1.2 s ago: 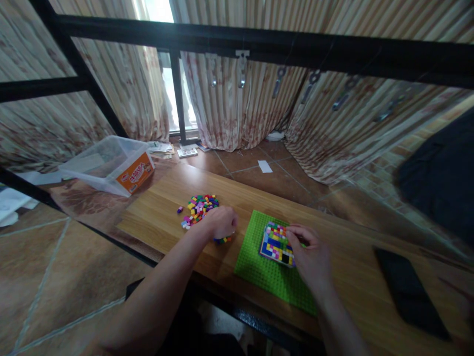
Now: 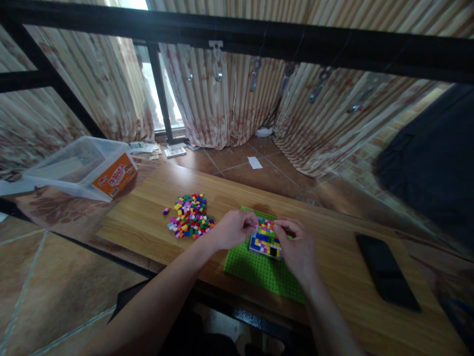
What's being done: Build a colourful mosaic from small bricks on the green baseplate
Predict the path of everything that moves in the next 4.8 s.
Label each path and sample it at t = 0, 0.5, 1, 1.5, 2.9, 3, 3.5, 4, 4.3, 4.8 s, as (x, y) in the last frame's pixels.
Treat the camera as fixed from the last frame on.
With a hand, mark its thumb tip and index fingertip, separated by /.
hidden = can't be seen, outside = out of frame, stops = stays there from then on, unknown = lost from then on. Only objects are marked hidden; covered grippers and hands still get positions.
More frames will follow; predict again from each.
small pale pink brick: (256, 226) (256, 226) (255, 226) (250, 219) (258, 226) (262, 229) (269, 232) hidden hidden hidden
left hand: (255, 230)/(258, 232) (256, 229)/(257, 231) (257, 229)/(256, 231) (248, 221)/(249, 223) (259, 229)/(259, 232) (262, 231)/(263, 234) (268, 234)/(271, 239) (265, 235)/(268, 239) stops
right hand: (276, 225)/(272, 226) (276, 225)/(272, 226) (275, 225)/(272, 227) (277, 225)/(273, 226) (286, 221)/(282, 221) (287, 221)/(284, 221) (289, 222)/(284, 221) (286, 222)/(281, 223) (279, 225)/(277, 222) (270, 232)/(271, 220)

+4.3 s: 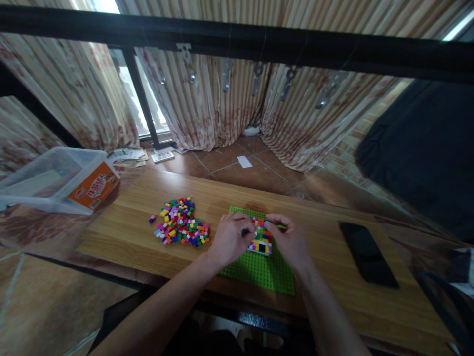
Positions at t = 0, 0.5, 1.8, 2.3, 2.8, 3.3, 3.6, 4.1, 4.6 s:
small purple brick: hidden hidden hidden hidden (233, 223) (251, 233) hidden hidden hidden
left hand: (253, 233)/(254, 236) (253, 233)/(255, 237) (201, 225)/(210, 226) (203, 228)/(209, 231) (229, 224)/(232, 229) (249, 235)/(252, 239) (252, 236)/(252, 239) (253, 234)/(254, 233) (250, 235)/(255, 231)
right hand: (266, 222)/(265, 219) (258, 229)/(259, 217) (268, 222)/(266, 219) (267, 222)/(264, 220) (267, 222)/(264, 219) (265, 222)/(263, 220) (265, 222)/(262, 219) (263, 223)/(262, 218) (255, 228)/(258, 216)

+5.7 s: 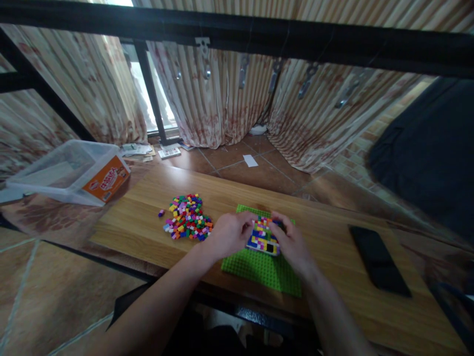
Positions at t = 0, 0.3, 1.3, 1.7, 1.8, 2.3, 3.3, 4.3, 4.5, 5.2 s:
small dark brick: hidden hidden (239, 223) (260, 231) (260, 233) hidden hidden hidden hidden hidden
left hand: (251, 228)/(259, 226) (224, 218)/(230, 221) (231, 227)/(238, 231) (254, 231)/(263, 234) (255, 232)/(263, 235) (257, 231)/(262, 234) (258, 235)/(262, 232) (254, 231)/(258, 225) stops
right hand: (270, 223)/(269, 215) (277, 218)/(274, 214) (273, 220)/(271, 216) (271, 220)/(270, 216) (272, 220)/(270, 216) (271, 221)/(269, 217) (270, 221)/(268, 219) (261, 230)/(265, 213) stops

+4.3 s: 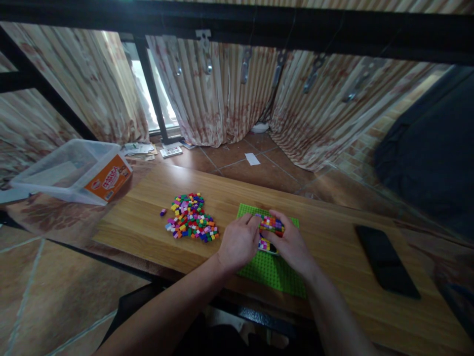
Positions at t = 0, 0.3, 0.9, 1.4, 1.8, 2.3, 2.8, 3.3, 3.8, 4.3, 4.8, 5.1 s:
small orange brick: hidden hidden hidden hidden hidden hidden hidden (243, 223) (257, 228) hidden hidden hidden
left hand: (256, 230)/(260, 224) (256, 230)/(261, 223) (257, 230)/(262, 223) (256, 230)/(261, 221) (256, 230)/(261, 222) (212, 222)/(219, 224) (211, 226)/(212, 229) (238, 225)/(241, 228) (254, 229)/(257, 235) (255, 229)/(258, 231) (253, 230)/(257, 230) (248, 224)/(252, 227)
right hand: (264, 229)/(267, 212) (264, 227)/(268, 213) (263, 229)/(267, 213) (263, 230)/(266, 215) (262, 230)/(266, 215) (270, 222)/(271, 215) (269, 223)/(270, 216) (269, 222)/(270, 215) (270, 222)/(269, 215) (260, 226)/(267, 213) (260, 226)/(267, 213) (280, 217)/(282, 210)

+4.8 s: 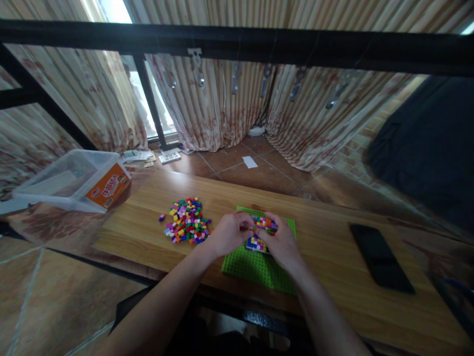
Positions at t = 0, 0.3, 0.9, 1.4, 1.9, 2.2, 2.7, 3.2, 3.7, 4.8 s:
small red brick: hidden hidden hidden hidden (229, 214) (261, 224) (269, 225) (267, 236) (264, 233) hidden
left hand: (250, 232)/(253, 232) (245, 226)/(249, 229) (210, 229)/(215, 231) (214, 229)/(218, 233) (229, 219)/(232, 223) (259, 227)/(262, 228) (269, 234)/(271, 228) (240, 212)/(244, 211) (260, 226)/(256, 215) (265, 229)/(260, 218)
right hand: (257, 228)/(263, 215) (276, 218)/(278, 211) (282, 216)/(281, 212) (279, 217)/(278, 214) (282, 214)/(279, 212) (265, 225)/(262, 221) (270, 230)/(266, 229) (269, 235)/(267, 237) (268, 233)/(268, 232) (268, 232)/(268, 223)

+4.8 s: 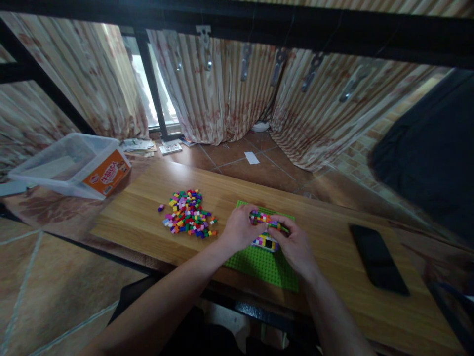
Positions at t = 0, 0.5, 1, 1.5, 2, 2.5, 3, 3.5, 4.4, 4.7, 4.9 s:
small pale blue brick: hidden hidden hidden hidden (244, 212) (264, 223) (274, 224) (269, 231) hidden hidden hidden
left hand: (264, 225)/(260, 213) (264, 225)/(260, 214) (213, 218)/(216, 219) (209, 223)/(214, 225) (243, 218)/(245, 217) (269, 232)/(269, 218) (262, 228)/(266, 220) (251, 218)/(254, 221) (247, 221)/(253, 224) stops
right hand: (268, 228)/(268, 219) (267, 228)/(267, 220) (274, 220)/(274, 218) (272, 220)/(272, 218) (281, 216)/(277, 216) (265, 226)/(262, 227) (275, 224)/(274, 224) (269, 229)/(270, 230) unknown

